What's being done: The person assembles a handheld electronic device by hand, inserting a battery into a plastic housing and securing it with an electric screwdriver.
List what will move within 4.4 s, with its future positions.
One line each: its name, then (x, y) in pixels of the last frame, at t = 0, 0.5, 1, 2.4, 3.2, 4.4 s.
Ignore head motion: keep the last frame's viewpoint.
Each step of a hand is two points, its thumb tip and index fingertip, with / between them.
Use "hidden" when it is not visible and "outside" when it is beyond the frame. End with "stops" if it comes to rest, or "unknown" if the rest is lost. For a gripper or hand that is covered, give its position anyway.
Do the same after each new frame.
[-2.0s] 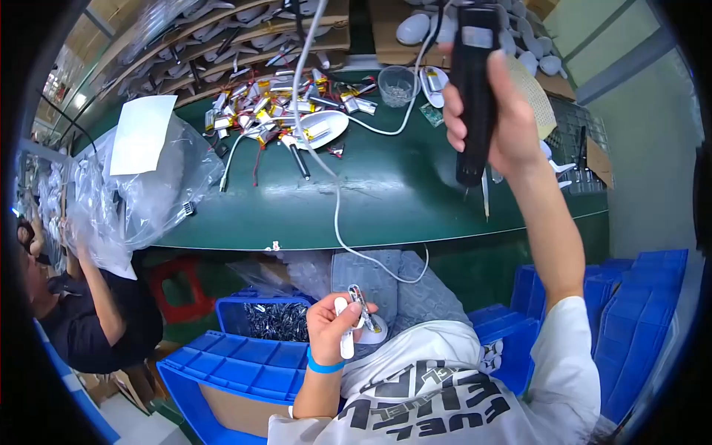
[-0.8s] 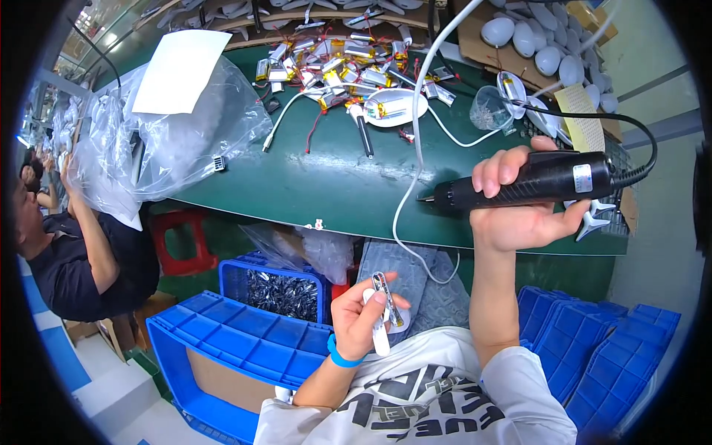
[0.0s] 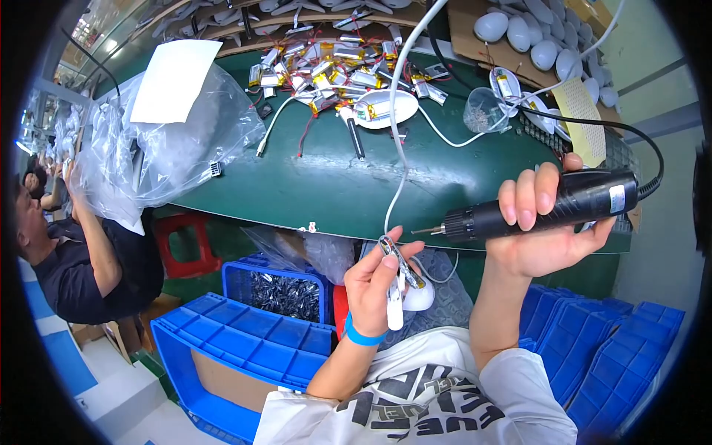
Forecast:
black electric screwdriver: (542, 208) (543, 209) (544, 213) (547, 252) stops
left hand: (392, 256)/(397, 230) (398, 250)/(409, 226) (407, 254)/(409, 225) (412, 253)/(400, 225) (419, 257)/(409, 227) (414, 259)/(408, 232)
right hand: (613, 218)/(575, 153) (611, 218)/(576, 153) (611, 225)/(575, 155) (616, 288)/(591, 200) (618, 288)/(594, 201) (612, 288)/(580, 221)

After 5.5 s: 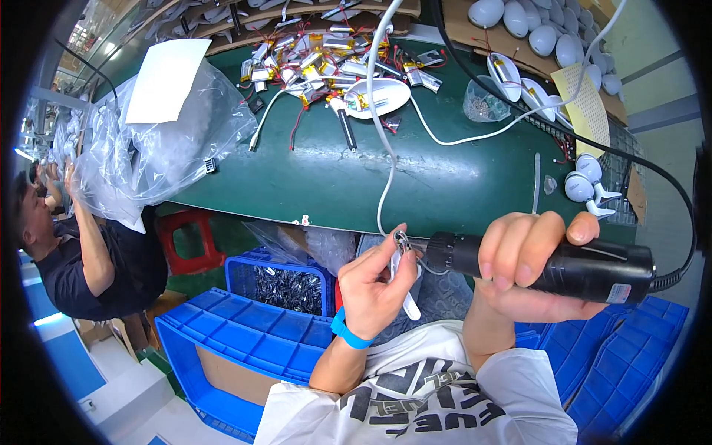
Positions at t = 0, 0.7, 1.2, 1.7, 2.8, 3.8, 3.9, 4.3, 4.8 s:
black electric screwdriver: (542, 264) (537, 257) (617, 168) (603, 164) (564, 76) (612, 98) (613, 101) stops
white fish-shaped handheld device: (404, 273) (403, 270) (388, 284) (388, 293) (346, 274) (481, 159) (481, 156) (478, 148) (476, 145)
left hand: (409, 256)/(402, 226) (407, 257)/(401, 228) (397, 266)/(397, 237) (398, 283)/(401, 254) (345, 252)/(356, 229) (488, 101)/(479, 91) (486, 99)/(479, 89) (480, 94)/(480, 88) (479, 94)/(478, 87)
right hand: (613, 313)/(581, 229) (609, 295)/(574, 229) (657, 170)/(634, 117) (620, 150)/(612, 120) (542, 59)/(556, 44) (606, 78)/(612, 64) stops

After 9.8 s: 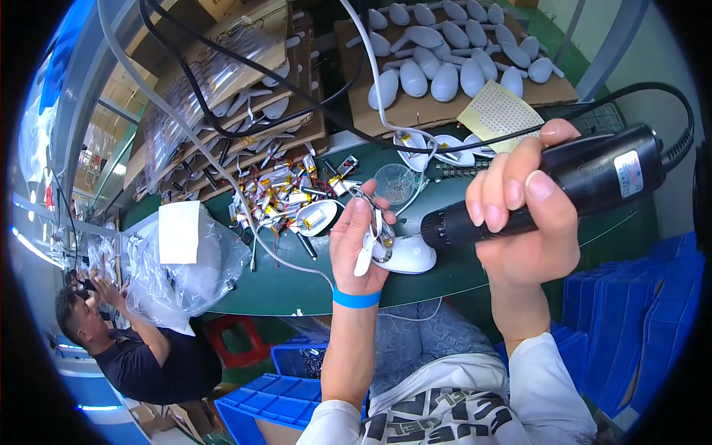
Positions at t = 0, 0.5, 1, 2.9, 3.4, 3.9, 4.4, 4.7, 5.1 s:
black electric screwdriver: (543, 191) (537, 189) (532, 187) (517, 188) (474, 196) (458, 193) stops
white fish-shaped handheld device: (387, 243) (386, 247) (386, 248) (386, 263) (367, 331) (363, 358) (394, 363) (391, 372) (386, 385)
left hand: (356, 203)/(371, 184) (360, 209)/(377, 186) (364, 209)/(378, 184) (363, 222)/(377, 206) (350, 303)/(359, 289) (339, 330)/(353, 316) (378, 343)/(389, 322) (360, 344)/(381, 329) (354, 358)/(378, 341)
right hand: (544, 174)/(539, 114) (534, 173)/(531, 114) (530, 167)/(523, 115) (531, 174)/(518, 125) (485, 169)/(483, 163) (467, 224)/(490, 178) (405, 368)/(405, 343) (422, 361)/(418, 354) (420, 379)/(416, 362)

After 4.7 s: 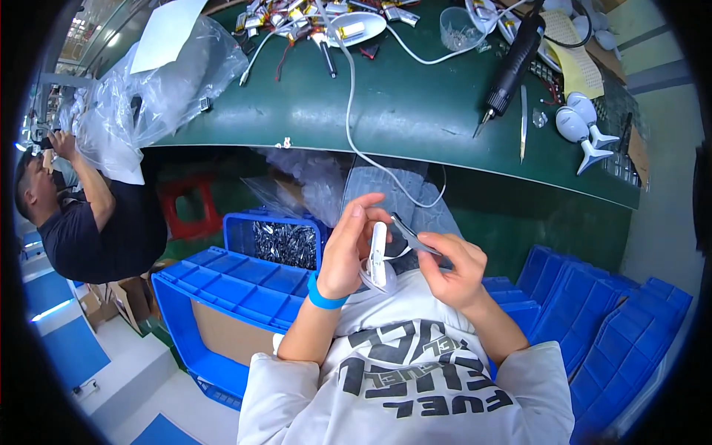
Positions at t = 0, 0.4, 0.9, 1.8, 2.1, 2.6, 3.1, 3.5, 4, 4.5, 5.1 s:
white fish-shaped handheld device: (384, 256) (372, 274) (375, 281) (391, 264) (391, 267) (394, 268) (395, 267) (398, 268) (399, 268) stops
left hand: (356, 207)/(382, 196) (347, 221)/(376, 209) (373, 264)/(374, 216) (385, 273)/(393, 254) (382, 273)/(392, 258) (383, 275)/(393, 258) (385, 274)/(395, 258) (387, 274)/(396, 258) stops
right hand: (423, 252)/(426, 237) (411, 277)/(413, 252) (397, 247)/(368, 263) (409, 266)/(404, 261) (412, 265)/(409, 264) (414, 263)/(412, 263) (418, 266)/(418, 265) (414, 268)/(414, 265) (418, 263)/(410, 249) (413, 265)/(413, 244) (421, 269)/(418, 250)

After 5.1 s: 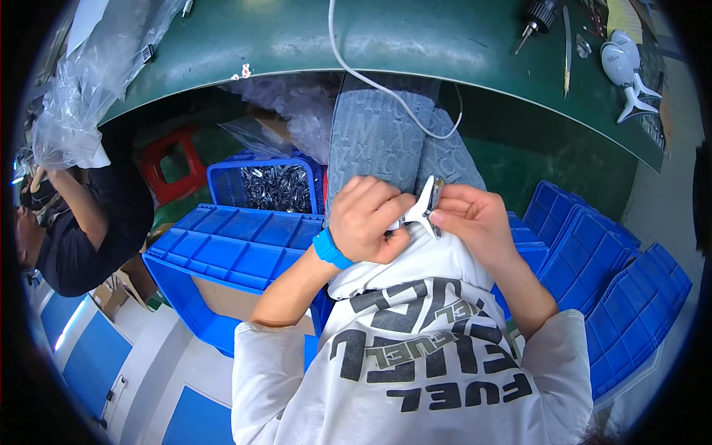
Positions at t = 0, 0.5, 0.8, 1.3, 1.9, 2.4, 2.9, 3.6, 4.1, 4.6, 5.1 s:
white fish-shaped handheld device: (414, 214) (414, 214) (413, 213) (412, 211) (411, 182) (401, 196) (403, 194) (416, 217) (426, 217) (422, 215) (428, 226)
left hand: (396, 223)/(410, 201) (397, 224)/(410, 202) (398, 224)/(408, 202) (397, 221)/(406, 200) (394, 238)/(400, 202) (342, 296)/(370, 232) (345, 315)/(370, 260) (271, 295)/(331, 288) (312, 315)/(358, 287) (302, 301)/(348, 274) (308, 310)/(357, 288)
right hand: (435, 218)/(430, 193) (429, 217)/(427, 200) (427, 216)/(425, 199) (426, 210)/(426, 201) (402, 251)/(415, 233) (389, 280)/(414, 263) (382, 285)/(416, 273) (367, 328)/(399, 273) (396, 286)/(404, 285) (403, 294)/(391, 303) (396, 300)/(382, 312)

